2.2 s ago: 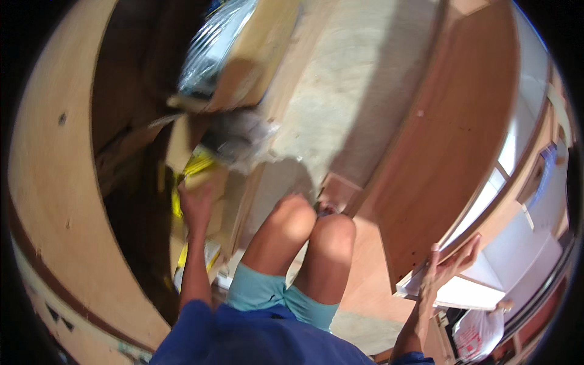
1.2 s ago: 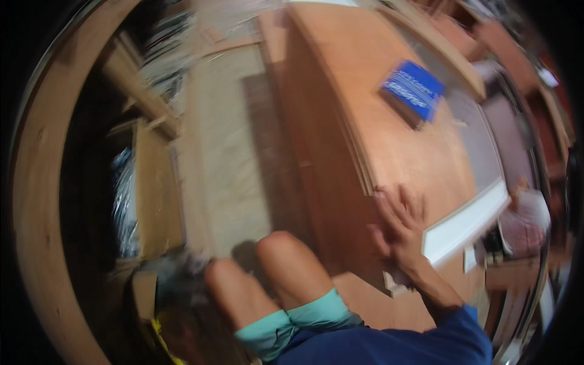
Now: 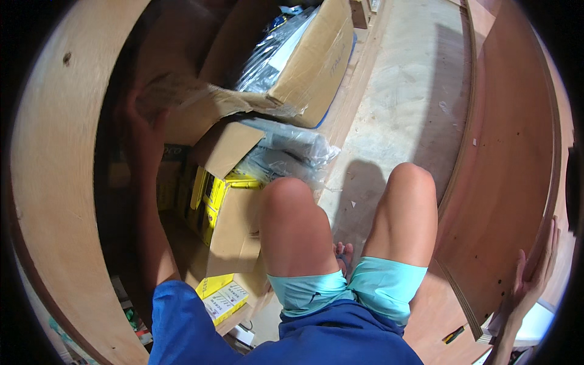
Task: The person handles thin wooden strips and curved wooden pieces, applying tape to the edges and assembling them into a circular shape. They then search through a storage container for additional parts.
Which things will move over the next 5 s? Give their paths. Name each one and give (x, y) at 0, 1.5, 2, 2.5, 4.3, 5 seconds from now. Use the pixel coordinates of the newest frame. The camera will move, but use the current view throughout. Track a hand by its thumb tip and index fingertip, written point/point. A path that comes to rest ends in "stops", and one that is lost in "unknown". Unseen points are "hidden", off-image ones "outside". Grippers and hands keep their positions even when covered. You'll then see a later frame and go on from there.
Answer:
left hand: (164, 112)/(140, 83) (252, 103)/(232, 81) (172, 33)/(146, 19) (194, 14)/(172, 8) (178, 55)/(158, 55) (176, 73)/(163, 79)

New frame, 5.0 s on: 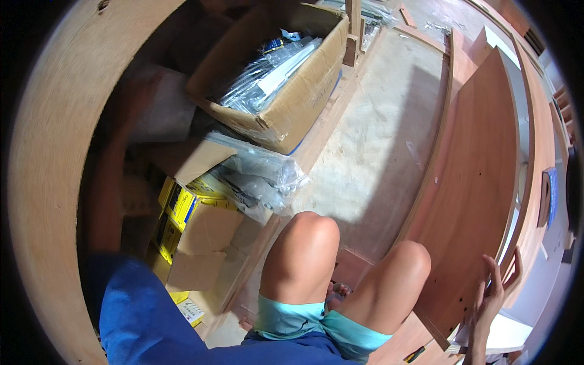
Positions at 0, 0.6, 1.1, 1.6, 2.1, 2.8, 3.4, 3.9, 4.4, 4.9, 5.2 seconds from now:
open cardboard box of bagged metal hardware: (271, 78) (271, 78) (271, 78) (271, 78) (271, 78) (270, 68) (290, 78) (312, 73) (283, 83) (329, 92) (387, 120)
left hand: (157, 78)/(142, 81) (179, 55)/(173, 37) (204, 45)/(203, 33) (200, 39)/(198, 29) (193, 37)/(192, 33) (320, 85)/(312, 63) (322, 115)/(315, 87) (259, 60)/(243, 51) (200, 103)/(201, 104) (224, 77)/(226, 75) (315, 63)/(329, 51)
right hand: (489, 276)/(488, 260) (486, 281)/(483, 268) (487, 279)/(486, 269) (482, 284)/(484, 272) (480, 278)/(483, 266) (482, 277)/(482, 267) (481, 272)/(484, 265) (499, 260)/(517, 241) (350, 51)/(357, 49) (407, 130)/(406, 133) (436, 177)/(436, 178)

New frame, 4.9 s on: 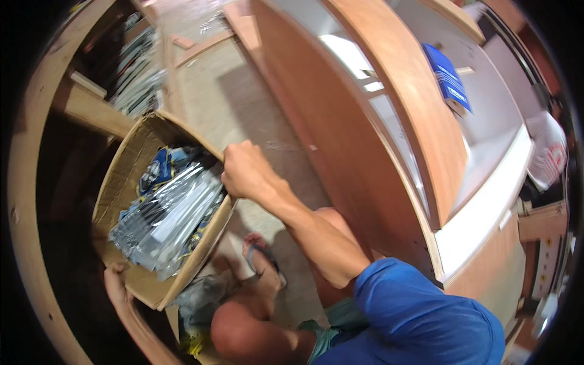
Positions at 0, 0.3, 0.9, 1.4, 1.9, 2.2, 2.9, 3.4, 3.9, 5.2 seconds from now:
open cardboard box of bagged metal hardware: (164, 210) (213, 180) (236, 160) (248, 162) (239, 155) (237, 158) (245, 179) (237, 182) (244, 172) (237, 184)
clear plastic storage bin with white handle: hidden hidden (97, 243) (97, 243) (97, 243) (97, 243) (97, 243) (101, 229) (110, 222) (139, 231)
clear plastic bin lid: hidden hidden hidden hidden hidden hidden (78, 245) (84, 230) (91, 219) (108, 233)
left hand: (118, 261)/(117, 258) (138, 204)/(137, 180) (170, 161)/(166, 157) (187, 153)/(180, 140) (199, 181)/(177, 161) (197, 189)/(173, 170) (225, 211)/(181, 204) (109, 227)/(96, 223) (108, 224)/(100, 225) (153, 243)/(133, 236)
right hand: (233, 168)/(236, 167) (299, 160)/(301, 158) (308, 150)/(309, 146) (269, 194)/(259, 167) (223, 229)/(211, 212) (216, 231)/(207, 215) (231, 242)/(224, 232) (242, 244)/(238, 233) (242, 237)/(231, 225) (240, 241)/(234, 229)

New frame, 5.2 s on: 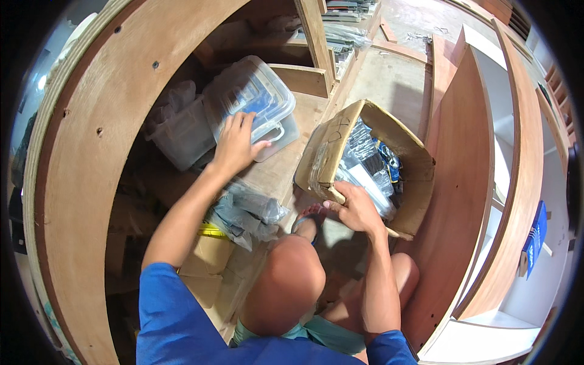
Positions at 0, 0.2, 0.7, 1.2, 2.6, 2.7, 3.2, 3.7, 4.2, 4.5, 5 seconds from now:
clear plastic storage bin with white handle: (263, 123) (263, 123) (263, 123) (263, 123) (263, 123) (263, 123) (258, 128) (266, 125) (266, 125) (274, 126) (279, 124)
clear plastic bin lid: (248, 99) (248, 96) (211, 61) (236, 46) (271, 56) stops
blue fabric bag: (253, 102) (253, 102) (253, 102) (253, 102) (253, 102) (253, 102) (253, 102) (234, 112) (212, 104) (227, 110) hidden
small red and yellow box: hidden hidden hidden hidden hidden hidden hidden (250, 145) (250, 145) (250, 145) (248, 159)
left hand: (264, 141)/(256, 121) (256, 134)/(249, 113) (187, 75)/(173, 65) (206, 40)/(197, 27) (292, 83)/(282, 52) (281, 99)/(259, 79) (268, 169)/(252, 164) (235, 120)/(227, 119) (220, 114)/(204, 101) (229, 126)/(214, 108) (220, 126)/(207, 109)
right hand: (328, 204)/(332, 193) (328, 206)/(331, 194) (328, 207)/(330, 193) (330, 206)/(330, 191) (326, 209)/(328, 193) (327, 207)/(328, 191) (331, 206)/(333, 193) (332, 203)/(335, 190) (334, 205)/(338, 189) (344, 198)/(349, 178) (250, 167)/(237, 136)

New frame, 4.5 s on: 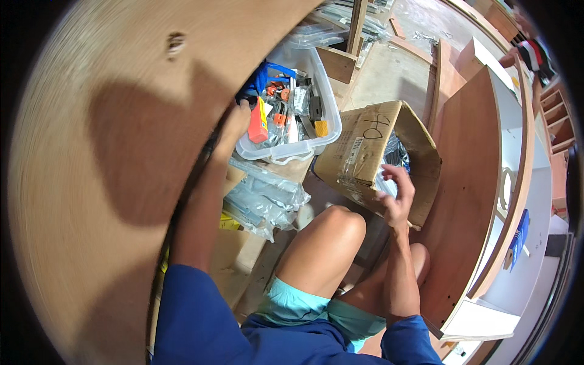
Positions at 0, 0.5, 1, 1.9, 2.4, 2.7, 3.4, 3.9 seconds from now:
clear plastic storage bin with white handle: (290, 105) (298, 104) (296, 126) (287, 104) (289, 115) (293, 116) (286, 114) (287, 105)
blue fabric bag: (256, 80) hidden hidden (256, 75) (243, 98) (248, 104) (225, 109) (222, 111)
small red and yellow box: (258, 120) (254, 138) (317, 70) (285, 114) (288, 144) (288, 144) (262, 179) (274, 190)
left hand: (242, 100)/(226, 76) (233, 98)/(218, 77) (232, 98)/(220, 78) (239, 105)/(219, 87) (242, 128)/(226, 112) (246, 136)/(227, 118) (232, 148)/(230, 141) (231, 150)/(224, 139)
right hand: (375, 191)/(381, 172) (262, 148)/(247, 111) (298, 94)/(307, 56) (293, 161)/(290, 143) (309, 187)/(303, 169) (306, 203)/(306, 178) (276, 180)/(264, 156) (260, 151)/(248, 128)

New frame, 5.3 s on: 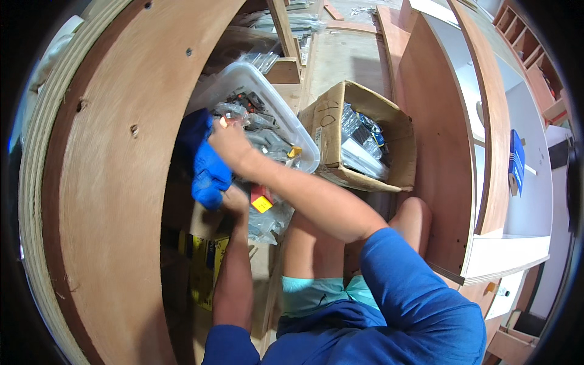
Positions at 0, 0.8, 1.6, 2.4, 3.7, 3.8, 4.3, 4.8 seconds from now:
clear plastic storage bin with white handle: (255, 128) (244, 133) (243, 134) (238, 137) (236, 138) (236, 137) (237, 134) (241, 132)
blue fabric bag: (204, 162) (191, 169) (190, 164) (185, 167) (189, 170) (189, 169) (191, 168) (191, 164)
left hand: (220, 175)/(209, 168) (219, 192)/(219, 194) (224, 192)/(225, 195) (217, 189)/(216, 190) (215, 188)/(210, 185) (216, 188)/(211, 183) (219, 188)/(213, 183) (221, 188)/(211, 181)
right hand: (217, 145)/(221, 139) (216, 160)/(236, 132) (234, 145)/(252, 117) (227, 158)/(229, 141) (229, 166)/(224, 157) (230, 165)/(225, 156) (230, 163)/(226, 155) (235, 163)/(228, 154)

